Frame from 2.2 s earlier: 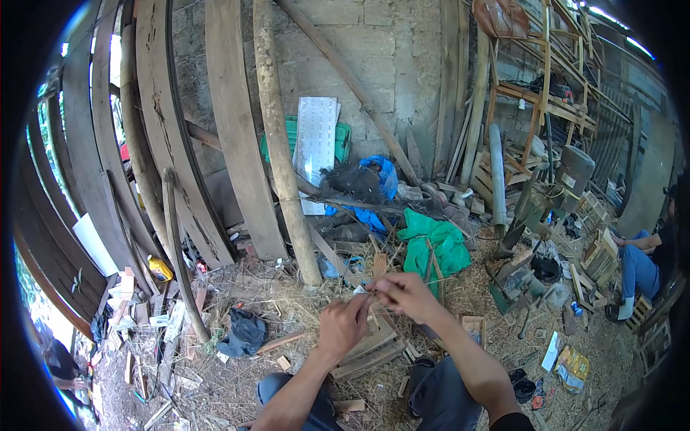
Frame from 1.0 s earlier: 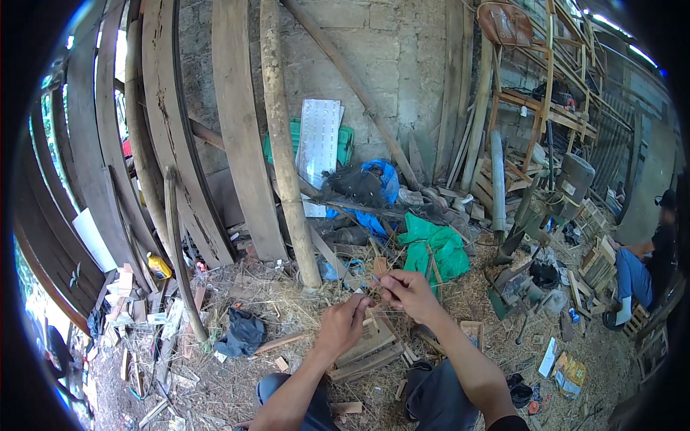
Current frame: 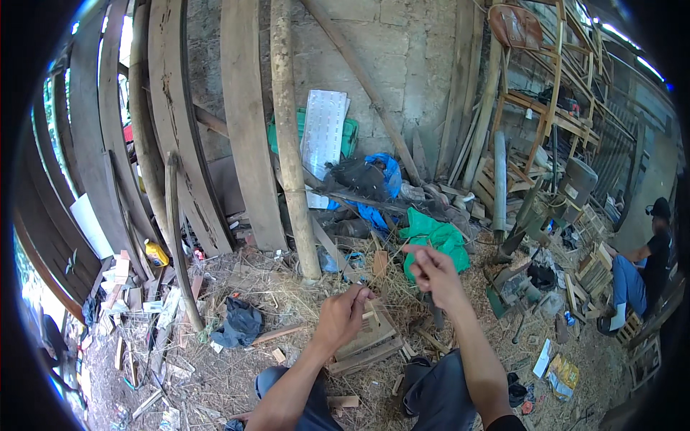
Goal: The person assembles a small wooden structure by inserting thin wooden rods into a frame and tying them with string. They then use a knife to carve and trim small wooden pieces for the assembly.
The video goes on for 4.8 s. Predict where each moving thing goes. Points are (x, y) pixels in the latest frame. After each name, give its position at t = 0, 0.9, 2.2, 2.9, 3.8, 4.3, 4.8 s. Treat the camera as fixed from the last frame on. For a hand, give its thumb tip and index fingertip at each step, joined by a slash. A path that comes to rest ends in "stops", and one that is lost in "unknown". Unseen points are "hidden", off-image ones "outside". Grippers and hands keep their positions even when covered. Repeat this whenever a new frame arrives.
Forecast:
small carving knife: (411, 251) (407, 268) (387, 277) (390, 267) (381, 280) (393, 269) (379, 278)
thin wooden rod: (374, 309) (382, 293) (380, 289) (384, 285) (380, 302) (380, 294) (375, 289)
left hand: (366, 294)/(369, 298) (376, 299)/(376, 299) (379, 296)/(378, 297) (383, 293)/(382, 291) (377, 295)/(380, 301) (375, 297)/(377, 300) (373, 294)/(372, 294)
right hand: (425, 250)/(413, 254) (413, 260)/(403, 264) (392, 279)/(384, 281) (396, 268)/(389, 271) (389, 275)/(380, 278) (401, 272)/(390, 271) (385, 280)/(375, 282)

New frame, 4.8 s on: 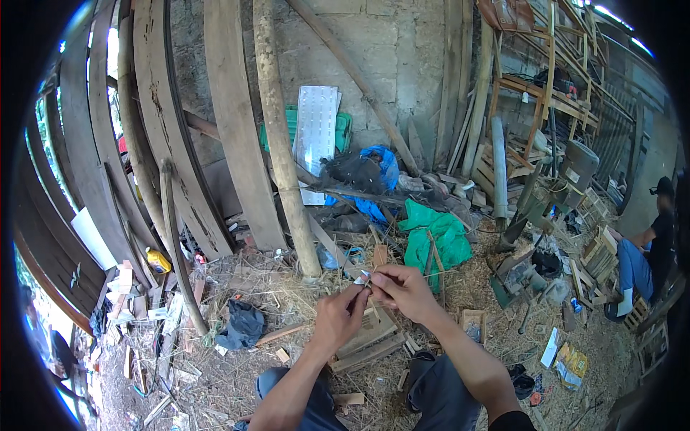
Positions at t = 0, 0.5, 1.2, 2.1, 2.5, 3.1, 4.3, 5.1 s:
small carving knife: (370, 276) (383, 268) (409, 246) (429, 238) (380, 270) (401, 271) (382, 268) (420, 236)
thin wooden rod: (367, 287) (370, 288) (366, 287) (368, 293) (361, 277) (366, 275) (373, 288) (374, 301)
left hand: (365, 293)/(364, 292) (363, 298)/(363, 292) (360, 291)/(359, 288) (361, 295)/(360, 295) (350, 268)/(358, 266) (347, 267)/(352, 267) (369, 295)/(368, 293) (370, 296)/(369, 297)
right hand: (375, 278)/(366, 280) (387, 268)/(379, 272) (413, 249)/(404, 248) (437, 235)/(426, 238) (376, 276)/(372, 271) (386, 270)/(386, 265) (388, 273)/(381, 277) (418, 238)/(413, 239)

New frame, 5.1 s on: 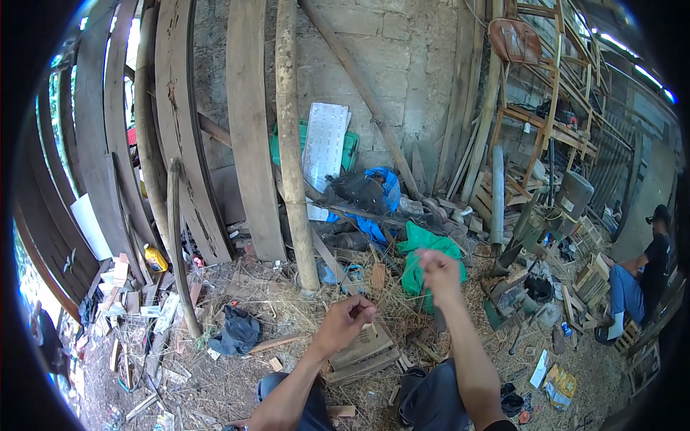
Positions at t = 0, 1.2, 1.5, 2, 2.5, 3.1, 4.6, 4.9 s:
small carving knife: (422, 255) (400, 269) (390, 276) (382, 285) (389, 277) (384, 283) (408, 268) (410, 267)
left hand: (373, 309)/(371, 310) (362, 307)/(363, 309) (363, 308)/(365, 309) (363, 310)/(364, 313) (361, 311)/(362, 314) (361, 304)/(359, 300) (365, 312)/(363, 311) (365, 314)/(363, 312)
right hand: (420, 257)/(416, 258) (404, 270)/(398, 274) (395, 278)/(387, 281) (388, 287)/(381, 290) (399, 275)/(391, 279) (389, 286)/(380, 280) (407, 272)/(398, 273) (409, 271)/(401, 274)

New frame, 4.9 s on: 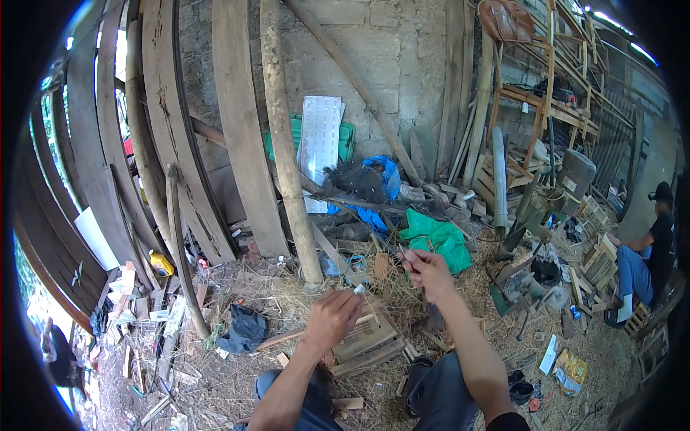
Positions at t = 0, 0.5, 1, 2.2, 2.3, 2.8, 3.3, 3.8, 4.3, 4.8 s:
small carving knife: (404, 256) (379, 278) (393, 259) (419, 244) (412, 250) (374, 282) (403, 264) (379, 278) (383, 267) (374, 278)
right hand: (403, 260)/(395, 263) (388, 270)/(380, 272) (394, 263)/(386, 266) (425, 246)/(412, 241) (422, 250)/(411, 244) (380, 285)/(375, 286) (412, 258)/(402, 261) (385, 280)/(378, 283) (389, 269)/(383, 274) (380, 279)/(371, 267)

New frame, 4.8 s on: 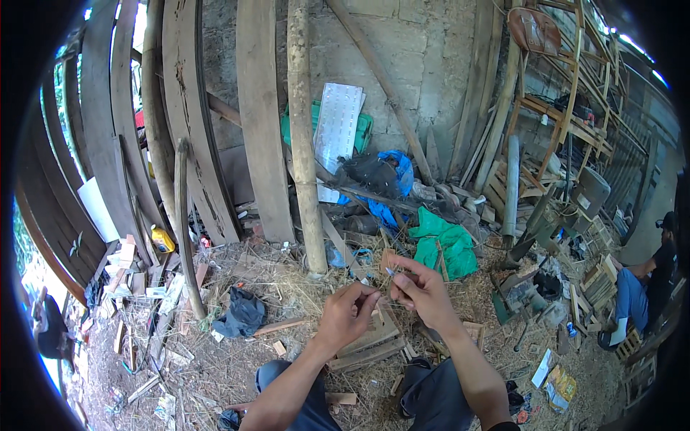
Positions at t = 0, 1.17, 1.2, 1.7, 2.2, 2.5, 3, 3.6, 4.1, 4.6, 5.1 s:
small carving knife: (391, 274) (399, 271) (399, 269) (394, 273) (430, 249) (388, 274) (405, 264) (389, 276) (409, 256) (380, 283) (381, 278)
right hand: (398, 275)/(389, 262) (405, 272)/(396, 275) (407, 270)/(397, 273) (400, 273)/(389, 276) (435, 247)/(424, 247) (399, 276)/(389, 277) (412, 265)/(401, 269) (402, 273)/(392, 276) (415, 258)/(405, 258) (385, 286)/(379, 290) (394, 272)/(386, 276)

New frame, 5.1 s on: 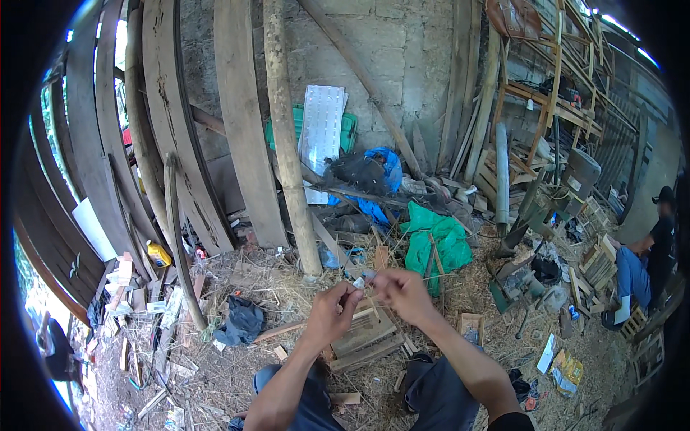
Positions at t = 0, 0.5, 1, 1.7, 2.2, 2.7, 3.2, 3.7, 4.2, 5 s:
small carving knife: (370, 276) (393, 255) (393, 264) (406, 264) (408, 285) (414, 269) hidden hidden hidden hidden
thin wooden rod: (364, 291) (368, 298) (367, 295) (351, 282) (371, 271) (433, 256) (434, 223) (445, 245) (444, 255) (441, 264)
small wooden frame with holes: (362, 317) (362, 317) (362, 317) (362, 317) (362, 317) (366, 304) (380, 275) (377, 270) (374, 271) (371, 277)
left hand: (359, 294)/(355, 295) (364, 298)/(360, 299) (356, 293)/(356, 299) (346, 286)/(344, 286) (349, 271)/(350, 267) (357, 322)/(358, 303) (363, 279)/(371, 278) (366, 282)/(378, 265) (379, 295)/(380, 281) (383, 302)/(382, 290)
right hand: (381, 269)/(375, 274) (398, 256)/(390, 262) (400, 259)/(388, 256) (402, 262)/(402, 256) (406, 290)/(405, 287) (409, 272)/(411, 270) (405, 260)/(402, 263) (413, 262)/(410, 259) (402, 276)/(398, 271) (395, 281)/(393, 274)

